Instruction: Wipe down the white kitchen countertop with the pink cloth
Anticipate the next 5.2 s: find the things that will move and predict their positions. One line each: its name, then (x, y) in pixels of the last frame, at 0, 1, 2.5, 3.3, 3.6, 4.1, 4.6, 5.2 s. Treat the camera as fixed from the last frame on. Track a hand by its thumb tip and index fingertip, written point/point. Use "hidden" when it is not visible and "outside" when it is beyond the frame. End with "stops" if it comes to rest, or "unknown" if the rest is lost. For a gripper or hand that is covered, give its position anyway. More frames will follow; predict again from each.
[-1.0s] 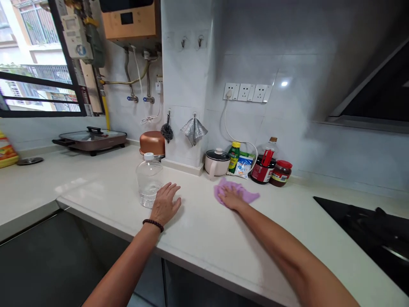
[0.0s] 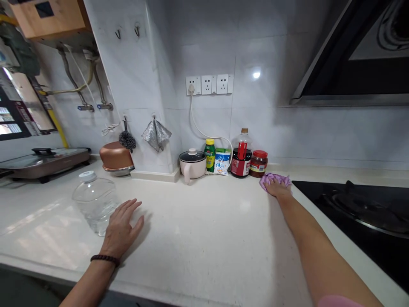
pink cloth: (275, 182) (325, 235) (281, 199) (269, 250) (252, 220) (237, 189) (214, 225) (201, 213)
right hand: (265, 182)/(269, 179) (314, 245)/(307, 229) (271, 199)/(273, 193) (261, 266)/(254, 241) (246, 232)/(243, 216) (228, 190)/(231, 185) (209, 241)/(207, 224) (194, 226)/(194, 212)

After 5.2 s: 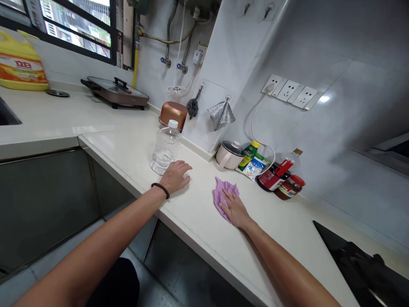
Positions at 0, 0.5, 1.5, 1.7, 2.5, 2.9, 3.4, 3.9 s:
pink cloth: (226, 198) (219, 178) (212, 190) (211, 177) (191, 177) (202, 210) (324, 293) (320, 255)
left hand: (187, 177)/(193, 171) (186, 174)/(192, 170) (185, 170)/(192, 168) (186, 169)/(192, 168) (183, 169)/(189, 166) (183, 168)/(186, 165) (184, 170)/(187, 167) (186, 170)/(188, 167)
right hand: (218, 204)/(218, 194) (210, 178)/(215, 174) (205, 196)/(206, 186) (205, 179)/(208, 173) (174, 181)/(179, 170) (194, 224)/(194, 206) (314, 295)/(312, 277) (305, 243)/(309, 240)

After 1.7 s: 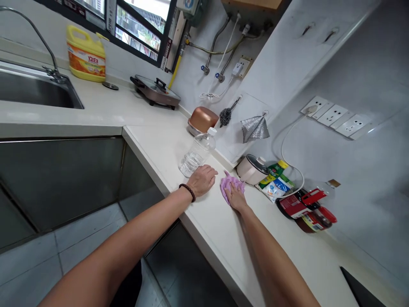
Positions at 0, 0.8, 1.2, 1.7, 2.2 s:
pink cloth: (232, 188) (213, 185) (224, 223) outside outside
right hand: (226, 189)/(228, 183) (199, 185)/(202, 175) (217, 236)/(216, 216) outside (333, 292)/(336, 290)

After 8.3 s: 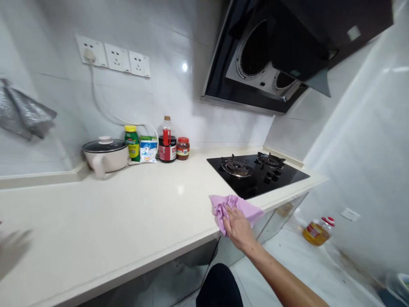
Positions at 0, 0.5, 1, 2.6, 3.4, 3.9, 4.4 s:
pink cloth: (233, 211) (206, 197) hidden hidden (184, 204) (218, 181) (133, 194)
right hand: (224, 218)/(222, 208) (192, 208)/(191, 199) unknown

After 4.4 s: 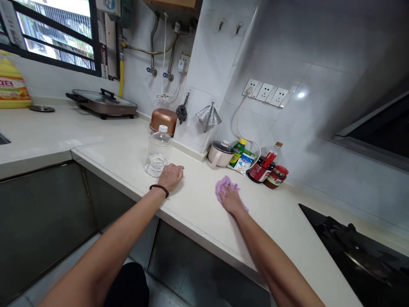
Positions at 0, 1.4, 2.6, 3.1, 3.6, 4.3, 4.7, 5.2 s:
pink cloth: (228, 192) (219, 175) (299, 222) (277, 205) (257, 189) (234, 189) (311, 242) (297, 248)
right hand: (219, 193)/(221, 188) (213, 174)/(215, 171) (291, 222)/(289, 220) unknown

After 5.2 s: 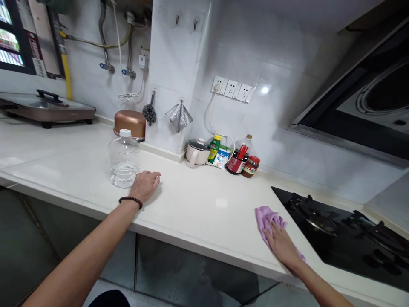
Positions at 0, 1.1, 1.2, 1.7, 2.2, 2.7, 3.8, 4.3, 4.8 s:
pink cloth: (272, 226) (218, 217) (239, 223) (292, 235) (223, 209) (189, 191) (285, 223) (285, 223) (256, 205)
right hand: (264, 232)/(263, 223) (210, 228)/(208, 212) (232, 231)/(229, 216) (288, 249)/(282, 241) (210, 213)/(214, 202) (176, 194)/(180, 185) (280, 229)/(277, 225) (279, 227)/(277, 225) (247, 204)/(249, 199)

